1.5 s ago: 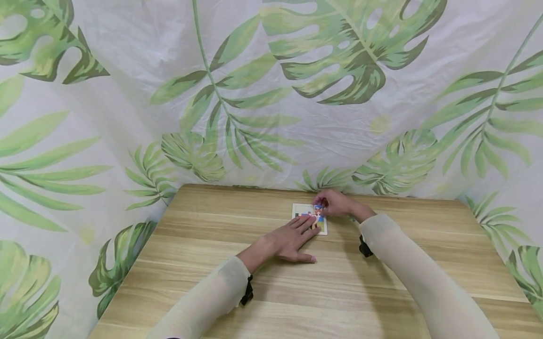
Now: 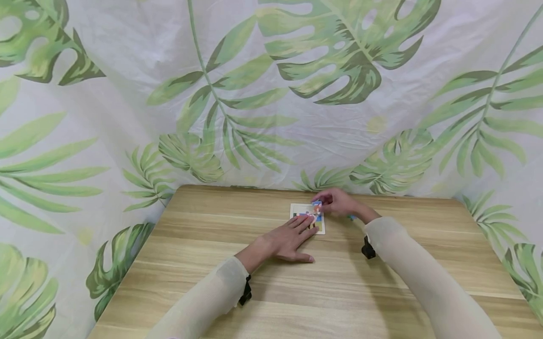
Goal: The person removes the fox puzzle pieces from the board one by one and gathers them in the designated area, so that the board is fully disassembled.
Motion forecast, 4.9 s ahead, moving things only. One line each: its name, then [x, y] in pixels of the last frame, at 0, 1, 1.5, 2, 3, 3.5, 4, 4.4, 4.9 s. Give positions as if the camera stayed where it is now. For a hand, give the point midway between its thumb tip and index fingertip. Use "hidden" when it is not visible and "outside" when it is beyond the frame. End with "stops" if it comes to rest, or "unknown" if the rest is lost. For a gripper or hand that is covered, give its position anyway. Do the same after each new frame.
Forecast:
blue puzzle piece with fox ear: [317, 206] [342, 207] [358, 211] [375, 211] [380, 215] stops
right hand: [306, 205] [330, 205] [346, 208] [362, 209] [367, 214] [368, 215] [369, 215] [365, 209] [348, 207]

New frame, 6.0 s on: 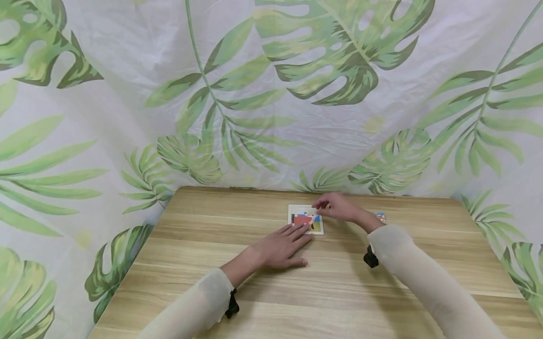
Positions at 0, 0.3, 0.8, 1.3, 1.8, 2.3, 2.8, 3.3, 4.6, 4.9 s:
orange and dark green puzzle piece: [296, 219] [296, 219] [296, 219] [297, 219] [297, 218] [297, 218] [298, 217] [298, 217] [306, 217] [316, 217]
right hand: [304, 209] [298, 209] [290, 210] [286, 213] [286, 215] [286, 215] [286, 214] [286, 213] [296, 212] [306, 213]

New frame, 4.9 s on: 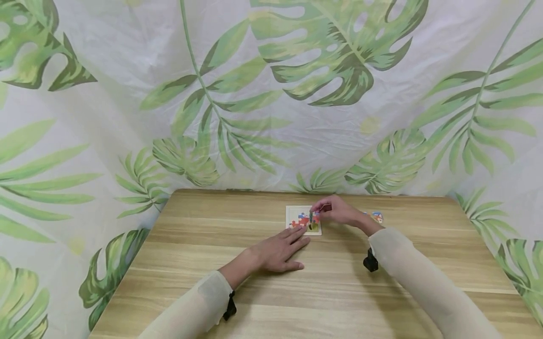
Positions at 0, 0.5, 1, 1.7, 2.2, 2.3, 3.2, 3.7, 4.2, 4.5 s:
orange and dark green puzzle piece: [314, 218] [329, 220] [341, 224] [350, 226] stops
right hand: [304, 214] [318, 215] [330, 220] [339, 223] [339, 224] [340, 224] [333, 220] [316, 216] [303, 214] [298, 215]

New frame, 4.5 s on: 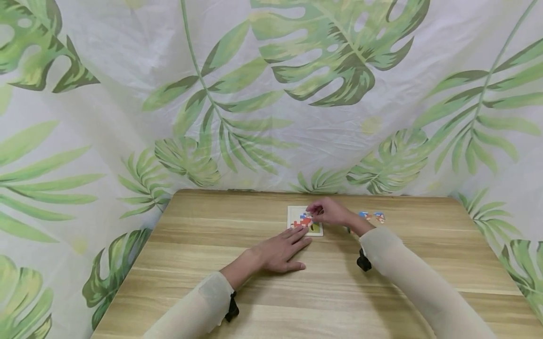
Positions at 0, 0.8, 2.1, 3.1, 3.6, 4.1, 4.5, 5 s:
red and blue fox body puzzle piece: [305, 220] [305, 219] [304, 218] [304, 217] [306, 216] [312, 216] [319, 216] [331, 219]
right hand: [299, 215] [295, 217] [295, 216] [294, 214] [296, 212] [303, 210] [309, 210] [320, 213]

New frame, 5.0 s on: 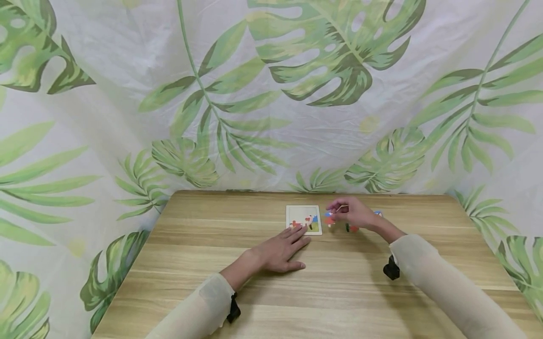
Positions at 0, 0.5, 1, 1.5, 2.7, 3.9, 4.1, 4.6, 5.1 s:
red and blue fox body puzzle piece: [330, 218] [343, 220] [354, 222] [367, 226] stops
right hand: [319, 212] [332, 215] [344, 218] [355, 220] [355, 224] [333, 217] [326, 216] [313, 215] [304, 216]

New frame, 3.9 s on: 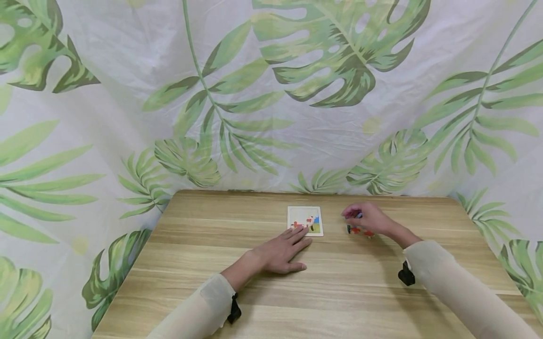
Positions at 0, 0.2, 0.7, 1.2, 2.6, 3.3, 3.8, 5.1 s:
right hand: [334, 218] [328, 217] [315, 216] [306, 217] [301, 219] [302, 219] [301, 219] [313, 215]

